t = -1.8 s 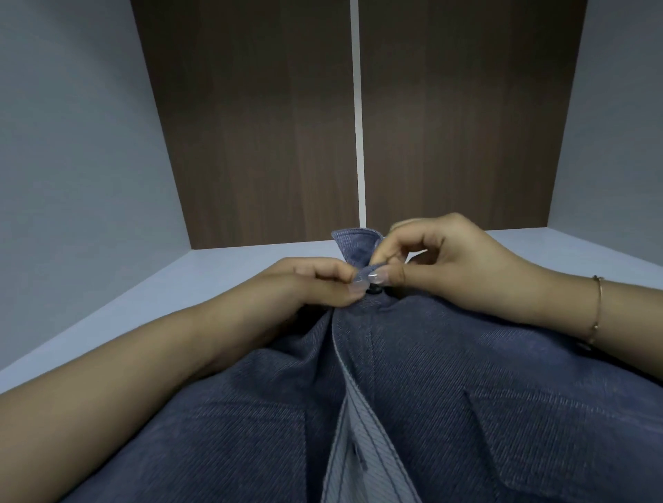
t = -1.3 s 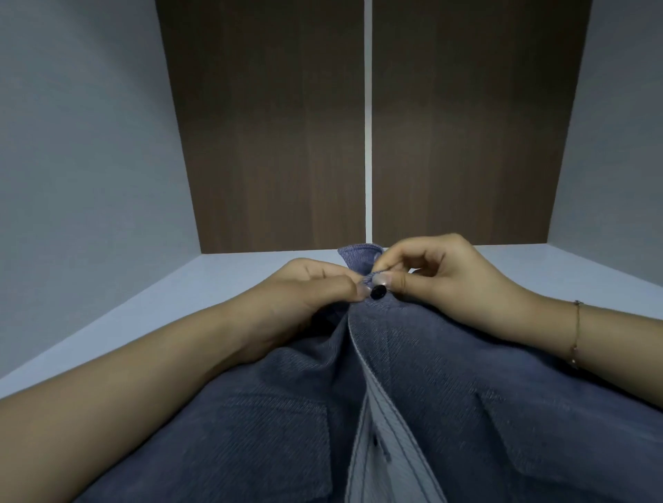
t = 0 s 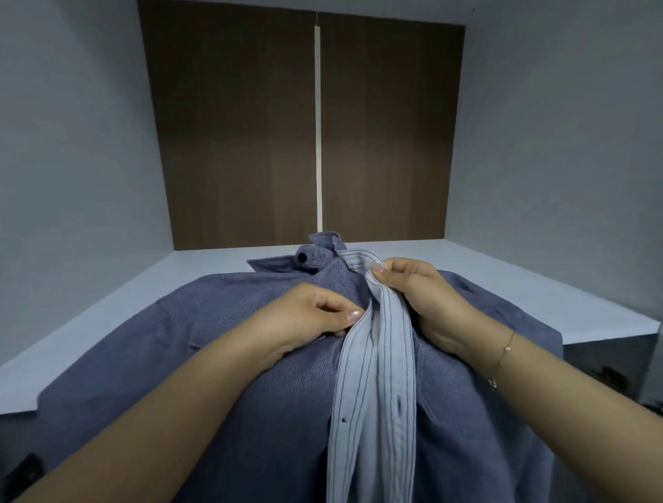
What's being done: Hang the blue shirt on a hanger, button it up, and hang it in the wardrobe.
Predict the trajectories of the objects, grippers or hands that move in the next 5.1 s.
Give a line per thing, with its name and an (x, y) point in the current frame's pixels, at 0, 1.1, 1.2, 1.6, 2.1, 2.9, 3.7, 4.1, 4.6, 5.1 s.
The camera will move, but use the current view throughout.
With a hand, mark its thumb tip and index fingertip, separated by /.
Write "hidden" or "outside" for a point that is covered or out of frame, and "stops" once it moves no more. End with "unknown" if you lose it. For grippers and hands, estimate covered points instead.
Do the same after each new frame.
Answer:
blue button-up shirt: (326, 384) (326, 389) (324, 388) (325, 371) (320, 373) (319, 372) (325, 377) (320, 380) (325, 381) (320, 373)
left hand: (361, 317)/(366, 318) (360, 320)/(362, 312) (358, 315)/(362, 309) (358, 306)/(362, 303) (355, 304)/(360, 300) (356, 311)/(360, 302) (357, 310)/(363, 303) (345, 320)/(361, 311) (356, 311)/(358, 305) (353, 305)/(357, 299)
right hand: (368, 266)/(375, 282) (361, 325)/(372, 319) (363, 325)/(375, 319) (355, 321)/(363, 322) (369, 301)/(371, 311) (379, 311)/(356, 302) (357, 320)/(363, 317) (347, 306)/(350, 317) (377, 309)/(380, 318) (354, 315)/(348, 305)

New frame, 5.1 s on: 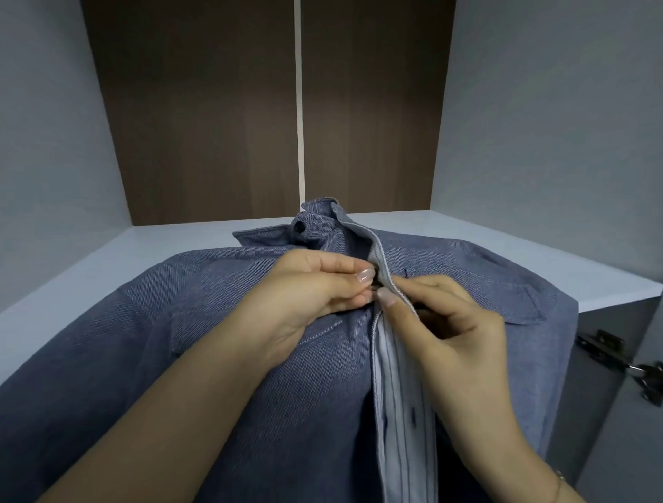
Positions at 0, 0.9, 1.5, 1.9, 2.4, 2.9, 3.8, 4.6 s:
blue button-up shirt: (342, 363) (344, 360) (340, 362) (340, 393) (324, 392) (344, 412) (357, 398) (345, 400)
left hand: (372, 281)/(378, 273) (363, 283)/(365, 287) (357, 271)/(350, 249) (353, 275)/(337, 260) (392, 439)/(368, 405) (351, 460)/(359, 411) (384, 413)/(373, 416) (373, 429)/(382, 429)
right hand: (382, 293)/(374, 281) (365, 293)/(374, 285) (366, 255)/(370, 263) (374, 390)/(425, 395) (410, 390)/(410, 403) (411, 418)/(439, 443) (429, 420)/(443, 444) (390, 438)/(395, 450)

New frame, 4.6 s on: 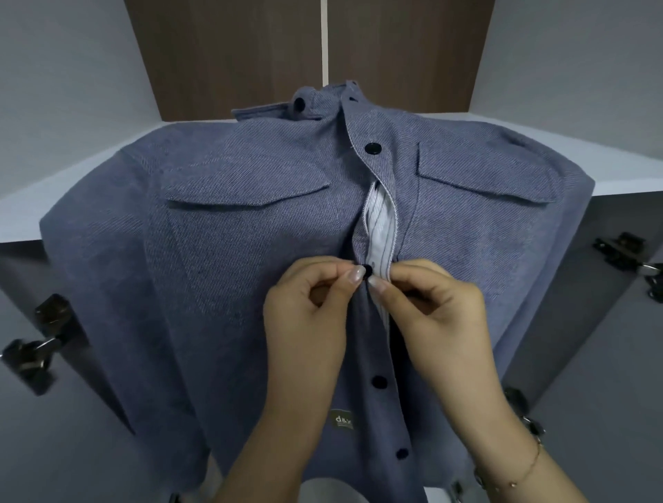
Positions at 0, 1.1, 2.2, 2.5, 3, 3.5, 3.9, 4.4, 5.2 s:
blue button-up shirt: (331, 244) (328, 246) (335, 252) (333, 252) (333, 245) (329, 229) (333, 220) (318, 236) (338, 300)
left hand: (355, 271)/(362, 269) (350, 270)/(363, 264) (367, 268)/(379, 284) (371, 273)/(383, 288) (361, 265)/(373, 278) (371, 263)/(376, 264) (378, 262)/(375, 262) (375, 264)/(377, 268) (402, 408)/(404, 407)
right hand: (369, 278)/(367, 278) (369, 275)/(372, 277) (383, 287)/(381, 278) (387, 283)/(388, 285) (382, 273)/(381, 275) (383, 260)/(391, 270) (383, 264)/(393, 278) (366, 379)/(388, 350) (411, 427)/(402, 457)

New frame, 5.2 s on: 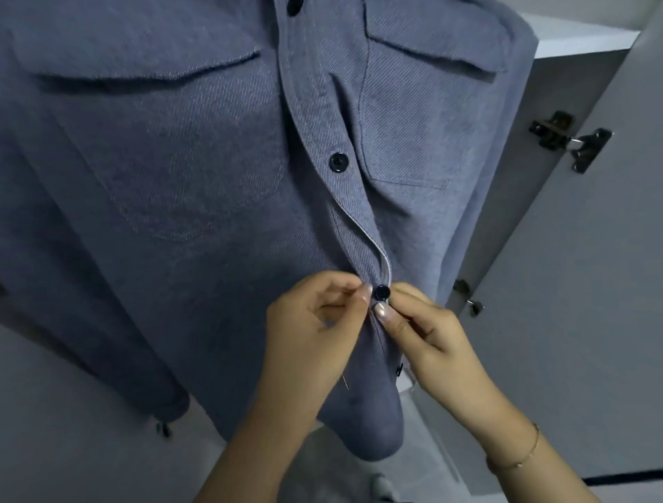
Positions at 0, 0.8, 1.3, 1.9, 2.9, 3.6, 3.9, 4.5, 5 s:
blue button-up shirt: (290, 197) (292, 199) (291, 197) (291, 198) (293, 189) (301, 146) (283, 138) (334, 80) (483, 425)
pink plastic hanger: hidden hidden hidden hidden hidden hidden hidden outside (532, 93)
left hand: (366, 288)/(368, 285) (371, 268)/(369, 284) (366, 265)/(366, 280) (358, 279)/(369, 278) (376, 268)/(374, 272) outside outside/(180, 31) outside (400, 269)/(451, 154)
right hand: (375, 302)/(370, 326) (386, 299)/(389, 297) (390, 300)/(376, 284) (374, 286)/(383, 275) (383, 267)/(360, 269) outside outside outside (614, 86)/(587, 83)

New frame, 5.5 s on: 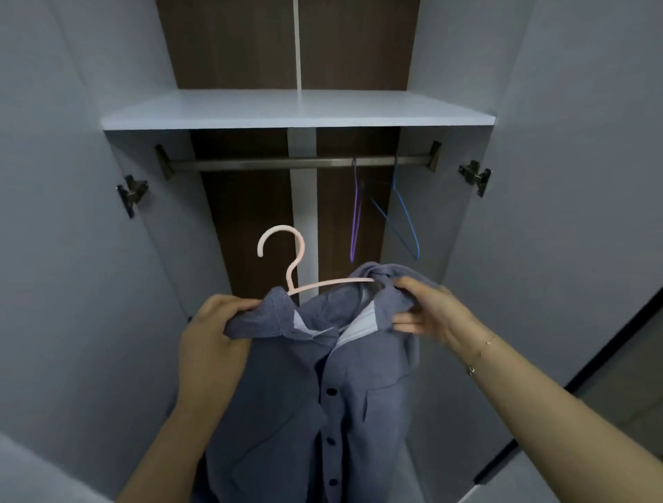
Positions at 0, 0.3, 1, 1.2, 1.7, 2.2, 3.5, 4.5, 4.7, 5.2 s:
blue button-up shirt: (316, 399) (328, 451) (346, 437) (345, 437) (359, 431) (370, 448) (403, 468) (379, 458) (372, 443) (349, 405)
pink plastic hanger: (293, 286) (331, 332) (344, 366) (345, 366) (385, 349) (388, 365) (437, 386) (420, 398) (401, 361) (369, 299)
left hand: (245, 322)/(261, 304) (265, 370)/(286, 345) (293, 399)/(318, 378) (295, 400)/(317, 382) (323, 385)/(340, 376) (291, 406)/(313, 402) (380, 403)/(392, 399) (392, 369)/(393, 381) (388, 371)/(379, 355) (330, 323)/(338, 321)
right hand: (389, 283)/(393, 291) (391, 316)/(374, 304) (430, 346)/(434, 336) (441, 360)/(434, 363) (372, 309)/(389, 330) (383, 348)/(404, 360) (455, 397)/(468, 408) (424, 383)/(431, 390) (407, 330)/(412, 340) (404, 294)/(392, 259)

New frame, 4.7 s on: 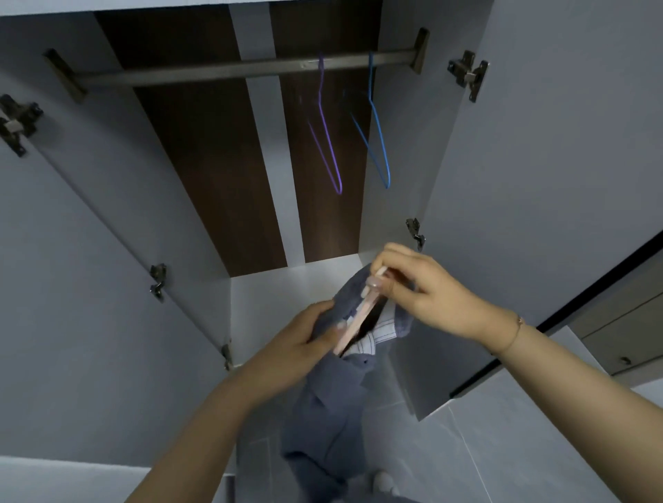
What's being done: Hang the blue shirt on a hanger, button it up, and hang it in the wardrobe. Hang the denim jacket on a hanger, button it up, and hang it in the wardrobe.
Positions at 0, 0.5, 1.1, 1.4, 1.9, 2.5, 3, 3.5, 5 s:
blue button-up shirt: (337, 389) (310, 355) (375, 331) (421, 290) (392, 189) (381, 184) (381, 184) (381, 184) hidden
pink plastic hanger: (363, 309) (322, 242) (409, 221) (426, 186) (405, 69) (395, 83) (395, 83) hidden hidden
left hand: (347, 321)/(343, 300) (272, 275)/(285, 270) (339, 207)/(341, 181) (379, 161)/(381, 139) (368, 120)/(364, 97) (318, 159)/(307, 137) (215, 316)/(175, 285) outside unknown
right hand: (367, 276)/(373, 287) (362, 234)/(350, 188) (424, 252)/(432, 262) (435, 208)/(450, 221) (406, 88)/(412, 97) (371, 143)/(385, 110) (267, 274)/(258, 229) outside unknown

